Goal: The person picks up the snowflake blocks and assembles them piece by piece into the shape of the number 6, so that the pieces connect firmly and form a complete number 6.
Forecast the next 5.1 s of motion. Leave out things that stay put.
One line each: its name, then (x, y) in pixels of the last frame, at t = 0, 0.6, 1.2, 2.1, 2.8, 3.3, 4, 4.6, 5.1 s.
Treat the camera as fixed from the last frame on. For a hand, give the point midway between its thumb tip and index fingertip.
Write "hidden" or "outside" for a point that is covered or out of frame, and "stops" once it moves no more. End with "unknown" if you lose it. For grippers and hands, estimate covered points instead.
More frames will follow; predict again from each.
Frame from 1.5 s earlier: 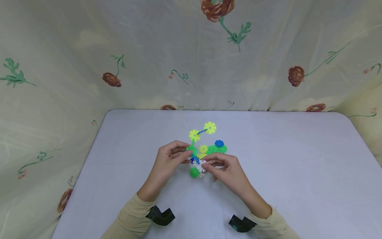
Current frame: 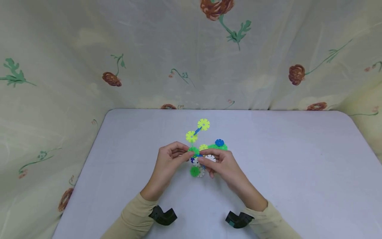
chain of linked snowflake blocks: (192, 141) (180, 133) (185, 136) (187, 139) (190, 141) (190, 142) (189, 142) (181, 139) (184, 138)
blue snowflake block: (200, 157) (207, 162) hidden hidden (207, 158) stops
green snowflake block: (195, 171) (195, 171) (194, 171) (201, 157) (201, 161) (201, 159) (201, 158) (198, 150) (199, 152)
left hand: (196, 149) (187, 143) (191, 146) (193, 149) (196, 152) (197, 153) (198, 154) (193, 148) (194, 149)
right hand: (202, 155) (211, 155) (197, 166) (204, 160) (205, 161) (206, 160) (207, 158) (214, 152) (213, 150)

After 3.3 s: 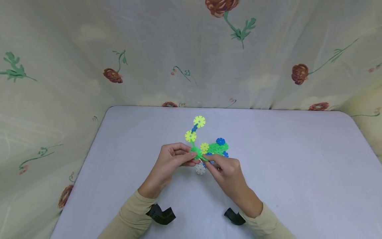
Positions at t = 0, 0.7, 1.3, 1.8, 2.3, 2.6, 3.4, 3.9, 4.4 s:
chain of linked snowflake blocks: (192, 141) (190, 141) (183, 137) (185, 137) (185, 138) (186, 138) (190, 138) (195, 135) (191, 134)
white snowflake block: hidden hidden hidden (212, 152) (211, 154) (209, 156) (202, 159) (201, 158) (198, 156)
green snowflake block: (203, 158) (203, 157) (200, 149) (201, 151) (202, 151) (201, 152) (197, 154) (197, 152) (194, 150)
right hand: (207, 159) (208, 156) (215, 151) (214, 149) (214, 152) (212, 154) (208, 156) (208, 155) (217, 149)

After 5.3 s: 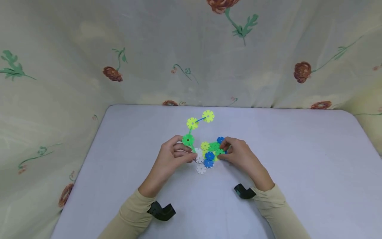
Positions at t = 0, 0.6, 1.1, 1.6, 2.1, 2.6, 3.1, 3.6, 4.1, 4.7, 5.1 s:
chain of linked snowflake blocks: (190, 132) (188, 130) (188, 131) (187, 132) (185, 135) (185, 135) (185, 135) (185, 134) (184, 134) stops
green snowflake block: (219, 153) (214, 151) (209, 154) (206, 155) (204, 156) (206, 155) (206, 154) (205, 153) (205, 153) (203, 151) (202, 151)
right hand: (222, 151) (216, 150) (211, 153) (210, 156) (209, 155) (209, 154) (210, 153) (217, 145) (213, 146) (219, 146) (218, 147)

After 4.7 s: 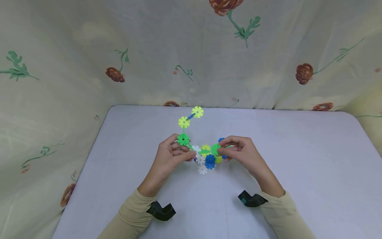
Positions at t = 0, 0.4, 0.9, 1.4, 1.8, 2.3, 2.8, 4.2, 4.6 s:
white snowflake block: (196, 151) (195, 150) (196, 151) (196, 151) (196, 150) (195, 151) (196, 152) (191, 149) (187, 147)
green snowflake block: (190, 146) (189, 146) (190, 147) (190, 146) (189, 146) (189, 146) (190, 147) (189, 142) (185, 139)
green snowflake block: (204, 152) (204, 152) (204, 153) (204, 152) (204, 152) (204, 152) (204, 153) (198, 154) (195, 152)
green snowflake block: (216, 149) (215, 152) (214, 152) (214, 152) (214, 152) (215, 151) (213, 154) (205, 157) (203, 154)
right hand: (220, 147) (219, 148) (219, 149) (219, 149) (219, 149) (219, 149) (217, 151) (210, 155) (210, 154)

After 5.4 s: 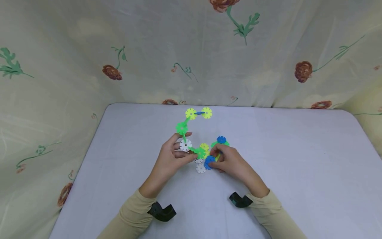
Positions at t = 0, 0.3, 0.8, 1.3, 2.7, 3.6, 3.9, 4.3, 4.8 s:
chain of linked snowflake blocks: (182, 128) (182, 127) (182, 126) (183, 126) (183, 125) (183, 126) (185, 127) (196, 119) (189, 120)
blue snowflake block: (211, 161) (212, 151) (210, 152) (210, 152) (208, 155) (208, 156) (205, 157) (206, 154) (204, 153)
white snowflake block: (186, 145) (185, 143) (185, 143) (185, 142) (184, 142) (185, 143) (184, 144) (189, 133) (186, 136)
green snowflake block: (184, 137) (184, 136) (183, 135) (184, 134) (184, 134) (184, 135) (184, 136) (193, 126) (187, 128)
green snowflake block: (193, 150) (193, 149) (192, 148) (193, 149) (192, 148) (192, 150) (191, 151) (192, 142) (190, 144)
right hand: (212, 158) (214, 150) (213, 152) (214, 151) (213, 153) (211, 154) (209, 156) (208, 154) (209, 152)

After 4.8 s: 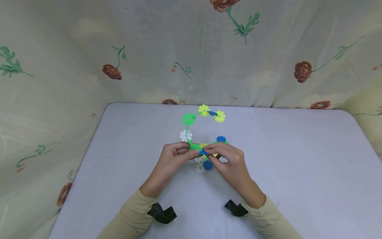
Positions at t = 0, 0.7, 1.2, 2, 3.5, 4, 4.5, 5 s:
blue snowflake block: (204, 153) (200, 149) (200, 149) (200, 147) (201, 152) (199, 149) (196, 152) (193, 149)
white snowflake block: (186, 135) (184, 131) (183, 131) (182, 130) (186, 133) (185, 129) (183, 131) (178, 129)
green snowflake block: (187, 127) (186, 123) (186, 123) (184, 123) (189, 126) (188, 122) (186, 124) (182, 121)
green snowflake block: (190, 143) (188, 139) (188, 138) (187, 139) (190, 142) (188, 137) (185, 139) (181, 137)
green snowflake block: (196, 149) (194, 145) (193, 145) (192, 143) (195, 147) (192, 143) (188, 147) (185, 145)
yellow snowflake block: (217, 158) (217, 158) (219, 157) (214, 149) (210, 154) (208, 151) (206, 152) (203, 151)
right hand: (208, 152) (218, 154) (219, 156) (214, 148) (211, 153) (209, 149) (206, 151) (204, 154)

